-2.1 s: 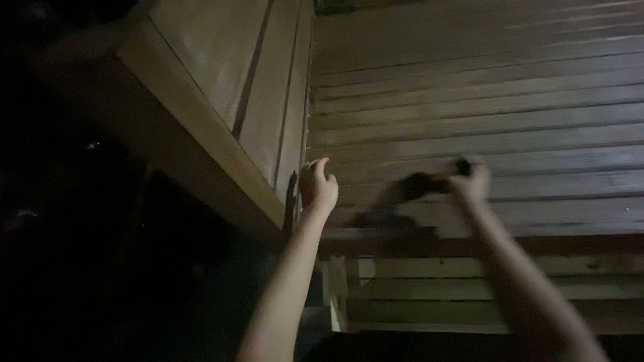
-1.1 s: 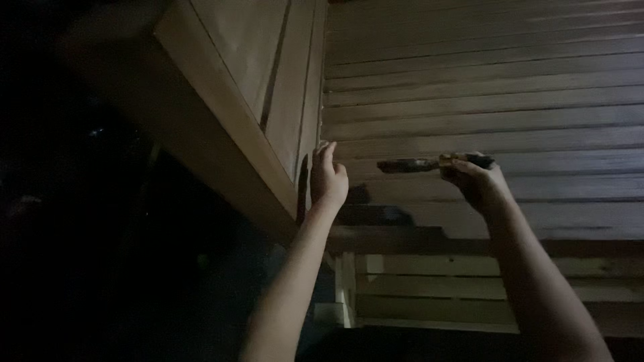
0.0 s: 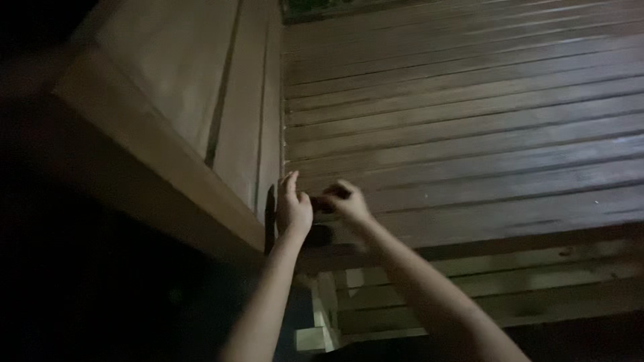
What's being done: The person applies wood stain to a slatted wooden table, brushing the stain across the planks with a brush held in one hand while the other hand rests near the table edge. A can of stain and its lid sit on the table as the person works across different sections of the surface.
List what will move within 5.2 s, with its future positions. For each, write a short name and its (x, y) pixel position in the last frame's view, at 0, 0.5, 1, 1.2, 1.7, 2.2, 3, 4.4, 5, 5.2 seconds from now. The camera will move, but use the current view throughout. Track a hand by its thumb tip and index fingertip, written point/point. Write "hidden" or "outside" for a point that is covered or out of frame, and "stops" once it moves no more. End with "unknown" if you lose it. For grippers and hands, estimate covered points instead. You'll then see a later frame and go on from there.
paintbrush with yellow and black handle: (322, 203) (395, 188) (336, 200) (420, 187) (337, 199) (435, 184) (345, 201) (384, 206) (484, 196) (487, 197)
left hand: (300, 192)/(294, 171) (306, 189)/(299, 168) (300, 189)/(292, 170) (303, 183)/(295, 163) (299, 186)/(292, 164) (304, 180)/(298, 157) (303, 185)/(296, 166) (299, 196)/(295, 177) (303, 199)/(299, 184) (302, 187)/(298, 168)
right hand: (325, 195)/(325, 190) (402, 176)/(405, 177) (347, 193)/(343, 187) (438, 173)/(433, 172) (348, 186)/(346, 186) (452, 171)/(449, 170) (362, 193)/(360, 187) (392, 192)/(390, 191) (499, 180)/(497, 184) (501, 176)/(498, 179)

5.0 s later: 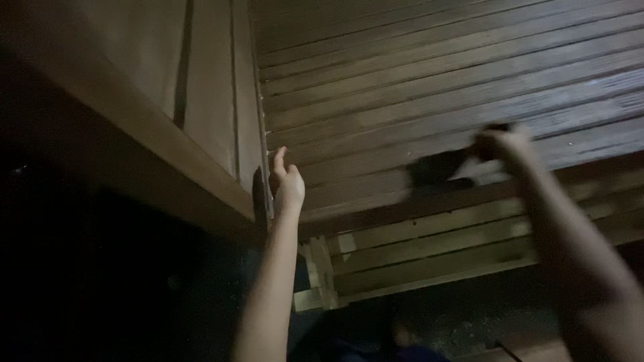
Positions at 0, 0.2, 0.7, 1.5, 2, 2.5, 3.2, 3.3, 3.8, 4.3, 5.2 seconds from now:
paintbrush with yellow and black handle: (466, 154) (469, 155) (312, 195) (367, 156) (314, 168) (504, 113) (400, 118) (440, 107) (365, 135) (426, 124) (487, 96)
left hand: (289, 173)/(284, 159) (287, 162)/(281, 143) (285, 167)/(280, 154) (284, 179)/(273, 166) (281, 165)/(273, 150) (306, 152)/(294, 138) (286, 164)/(277, 150) (284, 166)/(274, 150) (298, 155)/(289, 141) (292, 160)/(284, 148) (282, 157)/(275, 142)
right hand: (479, 137)/(479, 142) (482, 132)/(479, 136) (320, 182)/(318, 180) (380, 147)/(378, 145) (325, 158)/(324, 150) (518, 94)/(517, 99) (413, 110)/(414, 109) (448, 92)/(443, 90) (380, 129)/(377, 125) (434, 111)/(441, 104) (479, 88)/(484, 89)

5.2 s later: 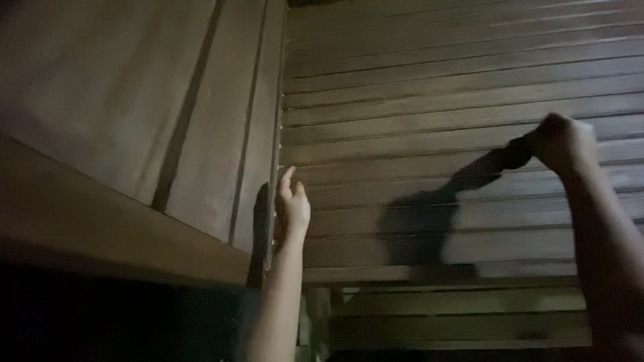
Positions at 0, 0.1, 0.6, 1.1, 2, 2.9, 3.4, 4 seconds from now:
paintbrush with yellow and black handle: (527, 146) (484, 159) (315, 173) (354, 164) (540, 147) (469, 177) (460, 183) (506, 166)
left hand: (297, 180)/(292, 163) (297, 181)/(291, 166) (285, 179)/(281, 167) (291, 180)/(287, 167) (298, 175)/(291, 165) (317, 176)/(313, 164) (333, 185)/(327, 173) (311, 189)/(306, 176)
right hand: (519, 136)/(525, 137) (468, 144)/(473, 146) (323, 173)/(319, 158) (369, 154)/(369, 152) (543, 132)/(547, 131) (485, 167)/(483, 166) (468, 167)/(469, 161) (522, 153)/(519, 150)

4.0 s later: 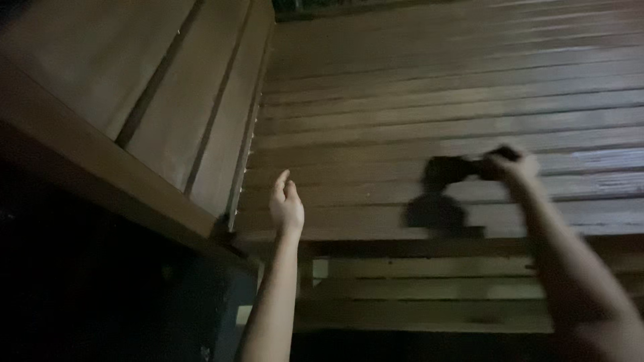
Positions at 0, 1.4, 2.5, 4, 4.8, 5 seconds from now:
paintbrush with yellow and black handle: (473, 167) (360, 199) (440, 208) (393, 220) (534, 214) (448, 220)
left hand: (289, 181)/(287, 170) (303, 180)/(302, 170) (321, 171)/(319, 160) (313, 167)/(314, 157) (335, 167)/(334, 158) (336, 164)/(337, 156)
right hand: (486, 155)/(485, 153) (373, 191)/(374, 187) (459, 197)/(458, 196) (358, 227)/(357, 206) (481, 196)/(494, 201) (417, 220)/(430, 205)

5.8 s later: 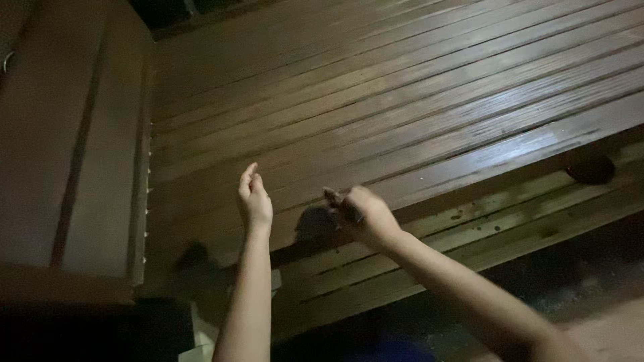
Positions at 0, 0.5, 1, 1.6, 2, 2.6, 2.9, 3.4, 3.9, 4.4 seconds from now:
paintbrush with yellow and black handle: (340, 204) (508, 183) (487, 183) (508, 176) (472, 189) (475, 180) (420, 205) (448, 193) (554, 173) (518, 184)
left hand: (255, 174)/(254, 164) (268, 152)/(269, 142) (281, 151)/(286, 141) (300, 142)/(305, 134) (311, 138)/(315, 129) (316, 139)/(321, 132) (319, 137)/(325, 130) (316, 143)/(321, 137) (322, 141)/(327, 135) (346, 129)/(351, 123)
right hand: (340, 218)/(346, 204) (541, 190)/(546, 193) (502, 206)/(505, 194) (511, 190)/(519, 195) (488, 203)/(491, 207) (473, 199)/(491, 199) (432, 225)/(425, 208) (459, 208)/(454, 203) (551, 194)/(554, 175) (548, 210)/(532, 189)

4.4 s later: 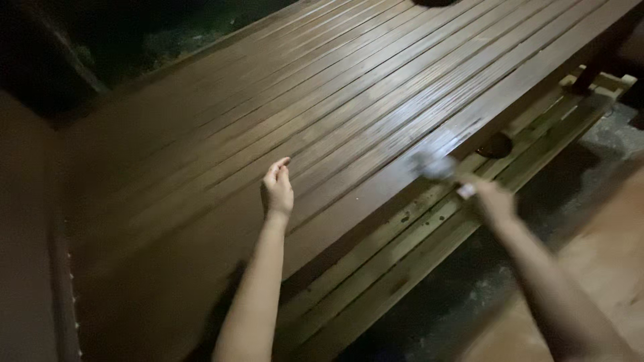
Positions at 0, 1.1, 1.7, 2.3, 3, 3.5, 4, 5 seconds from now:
paintbrush with yellow and black handle: (448, 174) (454, 172) (460, 155) (556, 117) (454, 186) (497, 155) (476, 182) (421, 220)
left hand: (283, 168)/(288, 161) (320, 146)/(321, 142) (327, 136)/(330, 132) (331, 138)/(335, 131) (344, 144)/(348, 140) (341, 144)/(345, 139) (358, 143)/(362, 138) (339, 148)/(346, 142)
right hand: (477, 189)/(460, 175) (474, 192)/(463, 178) (480, 174)/(474, 161) (539, 130)/(550, 127) (468, 193)/(461, 183) (490, 159)/(500, 158) (484, 192)/(484, 187) (422, 229)/(422, 223)

